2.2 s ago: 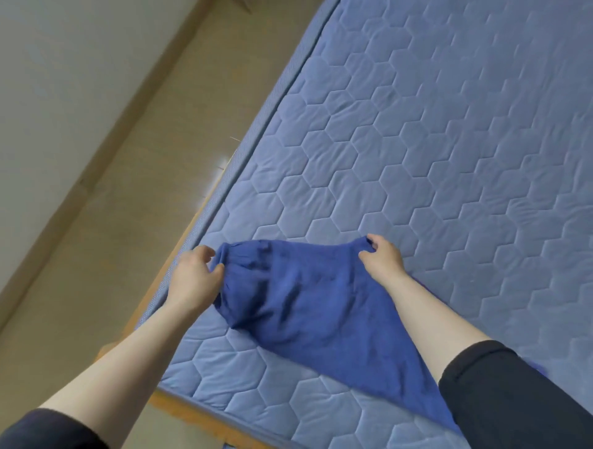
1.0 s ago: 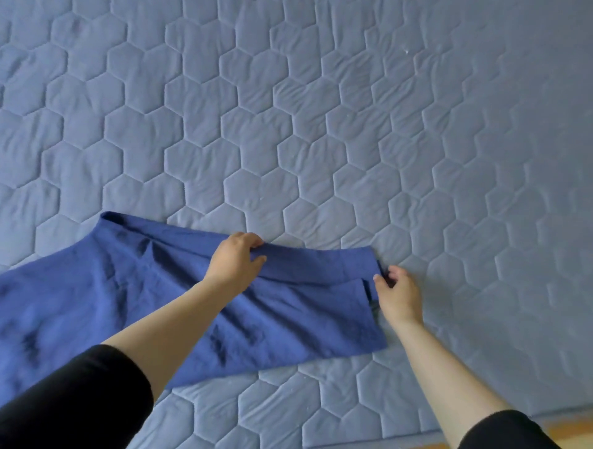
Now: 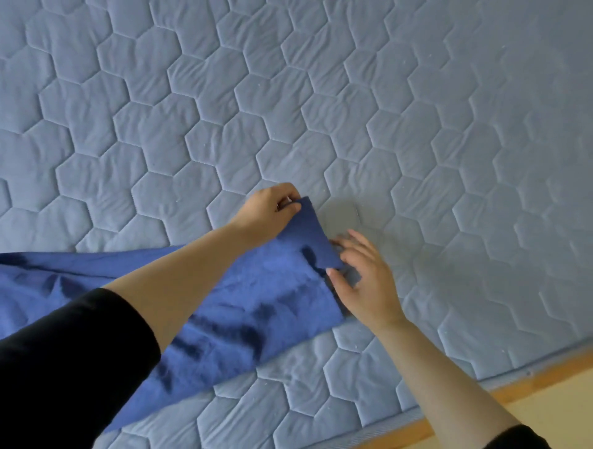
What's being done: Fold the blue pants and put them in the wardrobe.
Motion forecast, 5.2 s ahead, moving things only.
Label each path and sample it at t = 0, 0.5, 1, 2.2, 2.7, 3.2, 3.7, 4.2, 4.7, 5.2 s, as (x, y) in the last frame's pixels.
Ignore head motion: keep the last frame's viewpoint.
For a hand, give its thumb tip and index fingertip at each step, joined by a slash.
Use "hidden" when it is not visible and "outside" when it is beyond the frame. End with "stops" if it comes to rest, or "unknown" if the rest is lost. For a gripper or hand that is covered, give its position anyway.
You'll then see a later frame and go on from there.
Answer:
blue pants: (222, 319) (240, 302) (242, 302) (157, 280) (219, 300) (231, 299) (127, 298) (127, 298) (134, 327) (139, 323)
left hand: (294, 203)/(297, 205) (301, 191)/(300, 191) (298, 196)/(299, 195) (287, 229)/(291, 237) (282, 189)/(294, 189) (293, 198)/(303, 195) (258, 210)/(259, 201) (33, 335)/(39, 331) (21, 270)/(35, 256) (14, 239)/(24, 240)
right hand: (331, 267)/(338, 270) (325, 278)/(333, 285) (340, 284)/(352, 295) (324, 329)/(337, 342) (331, 279)/(353, 304) (344, 274)/(363, 297) (325, 284)/(328, 280) (134, 339)/(128, 338) (124, 270)/(124, 250) (126, 239)/(137, 242)

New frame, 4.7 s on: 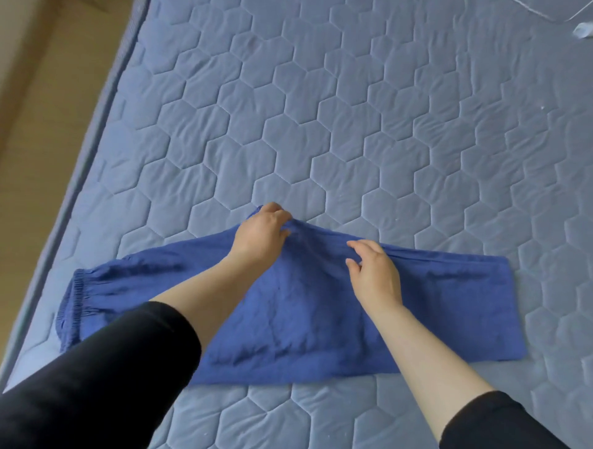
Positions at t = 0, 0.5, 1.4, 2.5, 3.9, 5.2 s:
blue pants: (292, 305) (291, 303) (308, 293) (332, 291) (325, 272) (306, 301)
left hand: (283, 224)/(288, 217) (275, 198)/(274, 201) (131, 289)/(118, 270) (248, 292)/(239, 285) (488, 280)/(483, 255) (383, 227)/(360, 236)
right hand: (351, 257)/(350, 241) (355, 233)/(356, 238) (218, 299)/(217, 283) (326, 325)/(330, 301) (511, 338)/(515, 332) (392, 347)/(422, 372)

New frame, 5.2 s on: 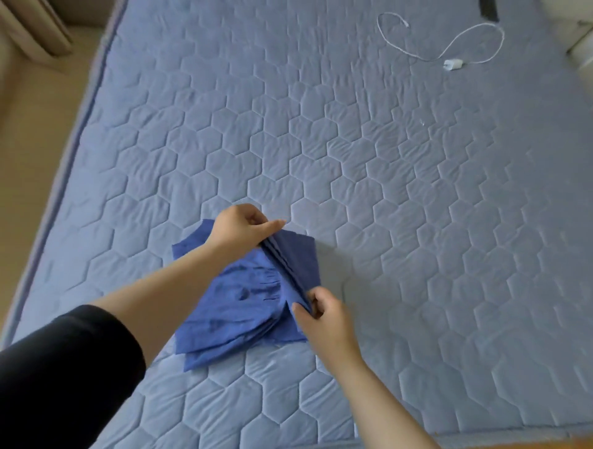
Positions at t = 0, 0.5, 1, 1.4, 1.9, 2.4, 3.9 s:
blue pants: (246, 292) (225, 288) (227, 289) (236, 290) (249, 297) (251, 295) (237, 288)
left hand: (280, 222)/(266, 230) (184, 249)/(180, 235) (201, 269)/(190, 258) (275, 254)/(269, 237) (285, 239)/(281, 239) (284, 238)/(280, 239) (200, 290)/(176, 297)
right hand: (296, 306)/(311, 316) (189, 329)/(190, 329) (247, 316)/(245, 312) (299, 328)/(299, 313) (306, 326)/(309, 333) (305, 339)/(307, 342) (277, 288)/(291, 293)

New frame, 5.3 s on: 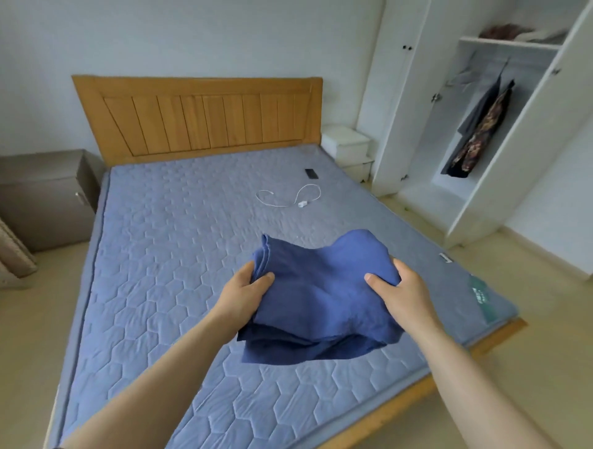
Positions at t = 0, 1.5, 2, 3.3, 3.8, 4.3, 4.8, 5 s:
blue pants: (320, 298) outside outside outside (523, 87) (476, 69) (487, 52) (500, 48)
left hand: (270, 271)/(276, 262) outside outside (582, 87)/(592, 80) (512, 74)/(518, 67) (466, 55)/(472, 49) (478, 37)/(485, 32) (491, 34)/(498, 30)
right hand: (366, 275)/(372, 273) outside outside outside (536, 66)/(533, 68) (488, 51)/(486, 52) (509, 33)/(505, 37) (526, 29)/(524, 33)

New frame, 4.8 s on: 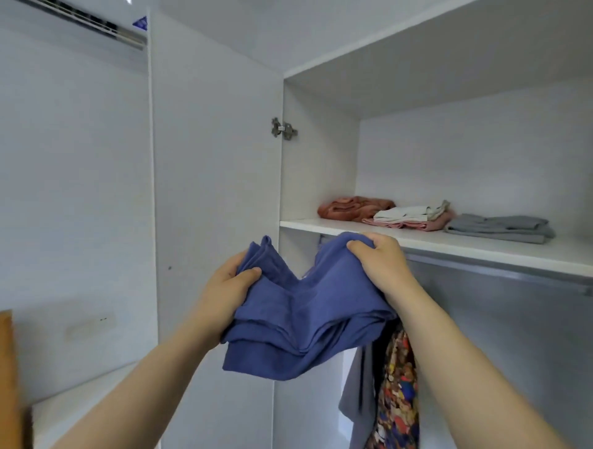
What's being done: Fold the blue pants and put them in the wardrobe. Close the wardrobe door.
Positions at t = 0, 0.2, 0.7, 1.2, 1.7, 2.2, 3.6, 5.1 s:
blue pants: (308, 310) (350, 278) (423, 228) (477, 209) (503, 191) (506, 219) (491, 217) (407, 210)
left hand: (258, 266)/(273, 252) (308, 244)/(321, 233) (389, 198)/(396, 188) (442, 182)/(452, 172) (464, 170)/(476, 165) (465, 212)/(463, 214) (482, 199)/(478, 200) (304, 235)/(305, 226)
right hand: (353, 244)/(348, 255) (396, 225)/(393, 232) (469, 181)/(476, 190) (524, 164)/(520, 170) (547, 155)/(544, 160) (553, 214)/(564, 218) (490, 203)/(499, 204) (333, 230)/(333, 221)

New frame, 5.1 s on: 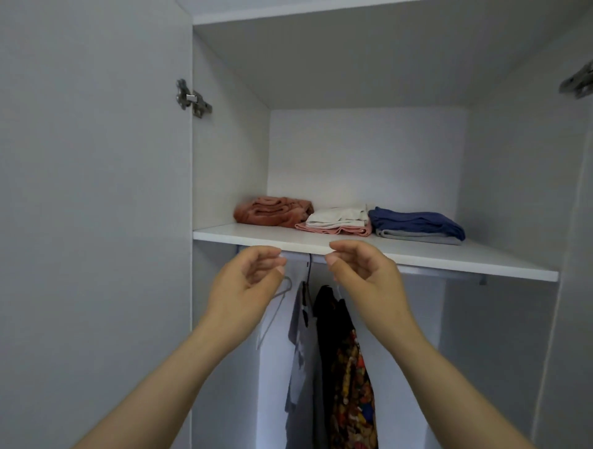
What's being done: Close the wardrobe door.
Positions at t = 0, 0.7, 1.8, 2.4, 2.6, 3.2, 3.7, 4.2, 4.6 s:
white wardrobe door: (97, 241) (97, 241) (138, 235) (238, 231) (253, 232) (256, 227) (251, 230) stops
left hand: (279, 267)/(283, 253) outside (102, 309)/(88, 280) (286, 298)/(281, 254) (307, 296)/(307, 250) (326, 289)/(325, 246) (348, 286)/(341, 255) (514, 351)/(508, 306) outside
right hand: (330, 258)/(328, 245) (57, 265)/(46, 252) (194, 271)/(191, 258) (335, 266)/(333, 254) (365, 272)/(364, 260) (394, 280)/(392, 269) (423, 288)/(421, 278) outside unknown

